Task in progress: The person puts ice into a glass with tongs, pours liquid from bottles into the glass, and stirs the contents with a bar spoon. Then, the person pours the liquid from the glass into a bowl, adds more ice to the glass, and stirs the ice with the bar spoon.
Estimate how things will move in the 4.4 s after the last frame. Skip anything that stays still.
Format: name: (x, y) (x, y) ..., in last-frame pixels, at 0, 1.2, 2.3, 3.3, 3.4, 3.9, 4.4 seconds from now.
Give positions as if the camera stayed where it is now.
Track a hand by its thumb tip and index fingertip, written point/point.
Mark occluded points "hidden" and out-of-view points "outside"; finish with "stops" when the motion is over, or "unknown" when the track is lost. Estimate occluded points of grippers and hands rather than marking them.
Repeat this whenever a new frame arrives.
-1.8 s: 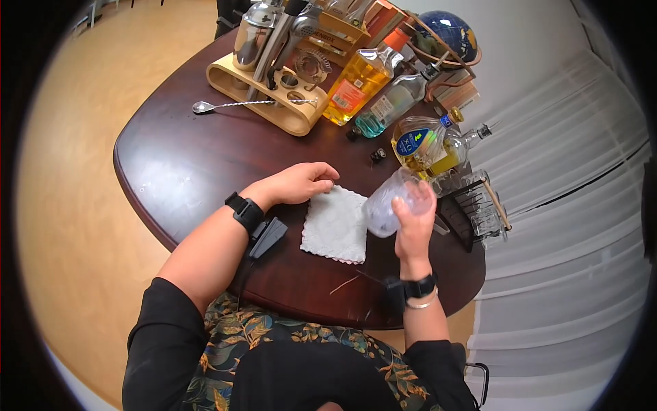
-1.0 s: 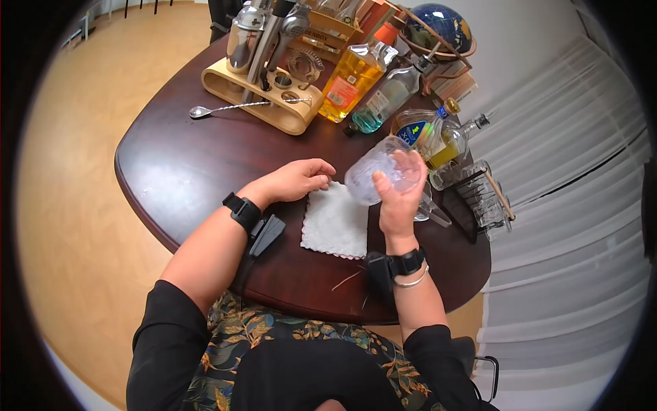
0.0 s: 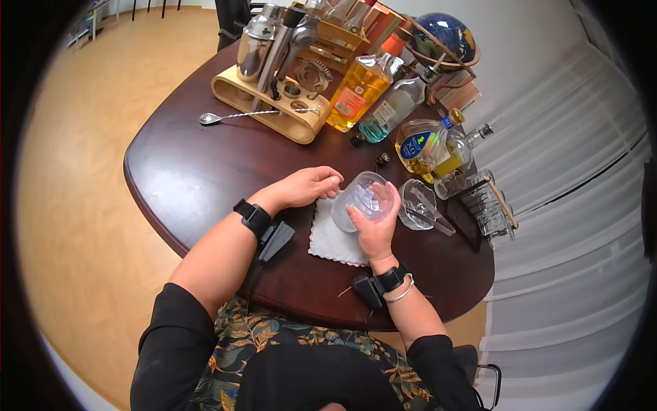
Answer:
twisted metal bar spoon: (259, 112) (270, 112) (449, 180) (417, 183) (422, 175) (465, 193) (441, 183)
left hand: (338, 180)/(342, 183) (338, 194)/(341, 185) (344, 224)/(355, 184) (358, 232)/(371, 186) (358, 231)/(370, 185) (355, 232)/(374, 180) (356, 216)/(366, 163)
right hand: (346, 211)/(387, 183) (328, 115)/(332, 110) (497, 132)/(491, 132) (431, 168)/(403, 194) (435, 164)/(407, 187) (497, 208)/(451, 207) (466, 178)/(435, 190)

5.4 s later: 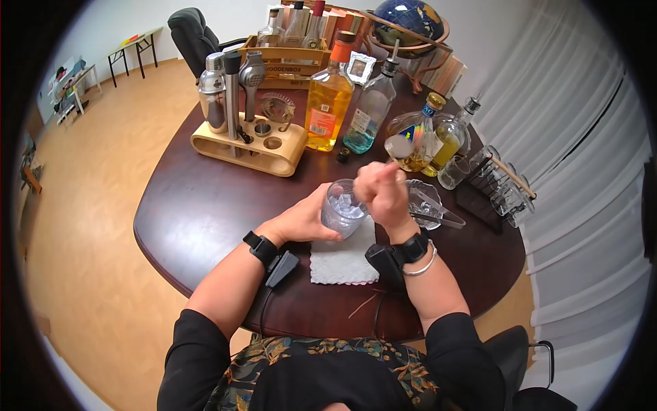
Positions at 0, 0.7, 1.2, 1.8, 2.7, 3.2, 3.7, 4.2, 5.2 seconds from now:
clear textured glass with ice: (345, 209) (345, 209) (346, 210) (347, 214) (341, 217) (343, 217) (345, 222) (341, 226) (337, 235)
twisted metal bar spoon: (376, 183) (367, 189) (403, 182) (381, 181) (374, 186) (410, 187) (394, 187) (360, 201) (358, 198)
left hand: (341, 241)/(343, 187) (341, 239)/(343, 186) (341, 241)/(341, 188) (338, 245)/(346, 190) (325, 175)/(347, 187) (326, 176)/(355, 193) (334, 185)/(356, 203) (335, 186)/(352, 206) (337, 196)/(347, 215)
right hand: (393, 163)/(374, 194) (379, 172)/(372, 196) (455, 152)/(422, 177) (403, 137)/(381, 174) (392, 168)/(371, 195) (456, 168)/(417, 193) (435, 155)/(407, 181) (372, 188)/(361, 216) (363, 179)/(349, 211)

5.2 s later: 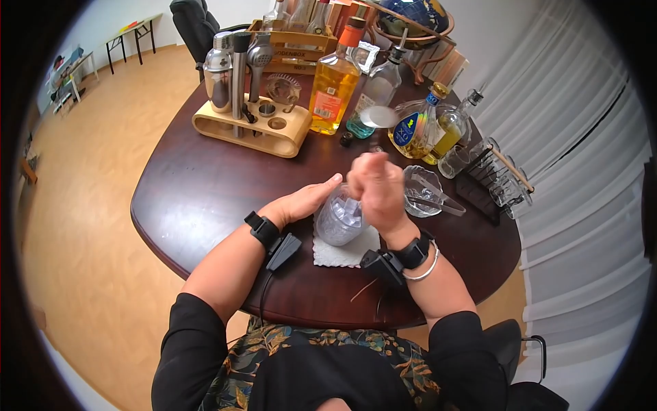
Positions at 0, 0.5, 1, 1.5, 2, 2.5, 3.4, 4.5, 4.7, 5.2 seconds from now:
clear textured glass with ice: (342, 216) (344, 217) (336, 226) (345, 220) (347, 221) (350, 201) (345, 200) (350, 199) stops
twisted metal bar spoon: (369, 175) (387, 183) (346, 193) (411, 189) (387, 185) (397, 177) (372, 180) (402, 170) (374, 167) (412, 172)
left hand: (343, 176)/(351, 197) (346, 180)/(360, 199) (343, 185)/(353, 200) (344, 183)/(358, 201) (334, 208)/(360, 197) (347, 232)/(361, 179) (334, 167)/(351, 178) (336, 172)/(354, 180) (340, 180)/(356, 179) (340, 206)/(354, 184)
right hand: (375, 155)/(358, 188) (413, 164)/(386, 193) (345, 183)/(344, 211) (462, 166)/(425, 189) (408, 158)/(385, 188) (409, 172)/(386, 193) (373, 171)/(366, 195) (450, 138)/(420, 168) (386, 153)/(381, 184) (460, 148)/(426, 172)

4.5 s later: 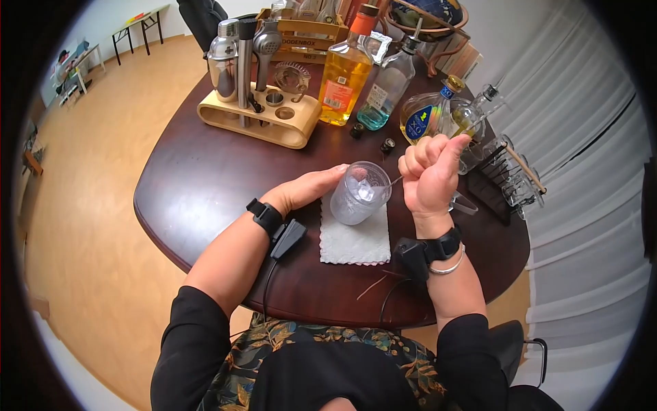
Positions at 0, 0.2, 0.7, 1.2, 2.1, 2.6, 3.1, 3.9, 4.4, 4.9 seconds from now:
clear textured glass with ice: (360, 193) (359, 194) (360, 198) (359, 201) (380, 200) (370, 198) (365, 201) (361, 204) (367, 203) (363, 208)
twisted metal bar spoon: (417, 166) (388, 162) (427, 168) (383, 173) (460, 173) (429, 172) (396, 172) (385, 173) (438, 176) (399, 177)
left hand: (346, 166)/(365, 174) (350, 174)/(366, 173) (349, 202)/(365, 178) (358, 230)/(369, 181) (373, 236)/(380, 175) (362, 230)/(377, 166) (361, 232)/(375, 166) (354, 228)/(373, 173) (354, 236)/(370, 172) (351, 239)/(370, 178)
right hand: (468, 135)/(435, 165) (402, 148)/(394, 181) (478, 145)/(442, 169) (391, 163)/(378, 190) (498, 164)/(458, 177) (461, 159)/(426, 179) (408, 156)/(388, 187) (389, 157)/(380, 190) (495, 147)/(453, 172) (420, 152)/(398, 184)

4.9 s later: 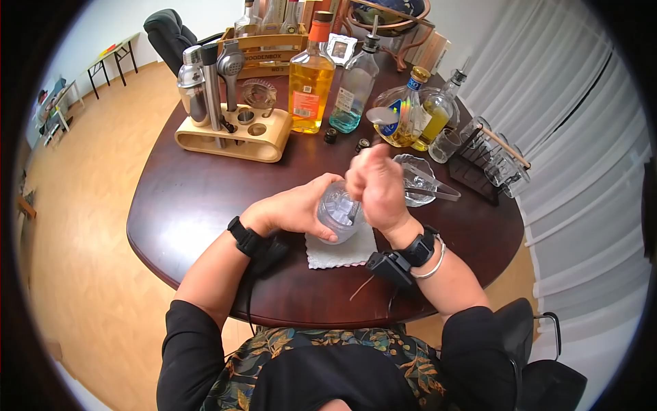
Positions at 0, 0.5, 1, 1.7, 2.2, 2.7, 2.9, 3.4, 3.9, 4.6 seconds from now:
twisted metal bar spoon: (365, 176) (409, 176) (342, 192) (392, 174) (375, 171) (371, 181) (371, 176) (402, 172) (360, 178) (373, 167)
left hand: (333, 242)/(344, 181) (333, 245)/(349, 180) (331, 248)/(347, 195) (331, 246)/(352, 183) (331, 243)/(349, 187) (335, 241)/(347, 183) (337, 236)/(344, 169) (334, 237)/(347, 172) (333, 240)/(347, 176) (330, 239)/(348, 182)
right hand: (381, 149)/(367, 182) (466, 135)/(429, 172) (340, 182)/(348, 213) (439, 140)/(402, 180) (414, 141)/(389, 178) (379, 163)/(374, 200) (397, 142)/(375, 179) (459, 132)/(424, 169) (376, 155)/(364, 194) (389, 146)/(380, 187)

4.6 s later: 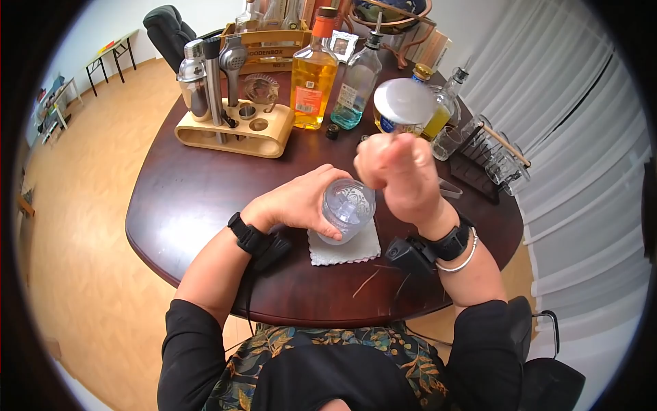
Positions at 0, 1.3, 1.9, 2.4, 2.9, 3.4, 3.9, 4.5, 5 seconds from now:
clear textured glass with ice: (347, 210) (344, 210) (344, 213) (347, 215) (346, 212) (345, 214) (350, 214) (352, 222) (356, 219)
twisted metal bar spoon: (383, 161) (359, 157) (379, 148) (365, 169) (385, 155) (363, 171) (399, 157) (356, 167) (396, 185)
left hand: (333, 236)/(351, 178) (334, 235)/(354, 181) (324, 243)/(345, 181) (344, 244)/(358, 180) (334, 243)/(357, 176) (339, 245)/(358, 185) (337, 245)/(357, 187) (334, 248)/(363, 197) (341, 252)/(360, 194)
right hand: (401, 140)/(388, 182) (367, 108)/(354, 145) (399, 78)/(381, 128) (379, 125)/(370, 161) (411, 94)/(393, 138) (369, 147)/(361, 182) (433, 118)/(406, 165) (349, 126)/(349, 171) (429, 147)/(404, 180)

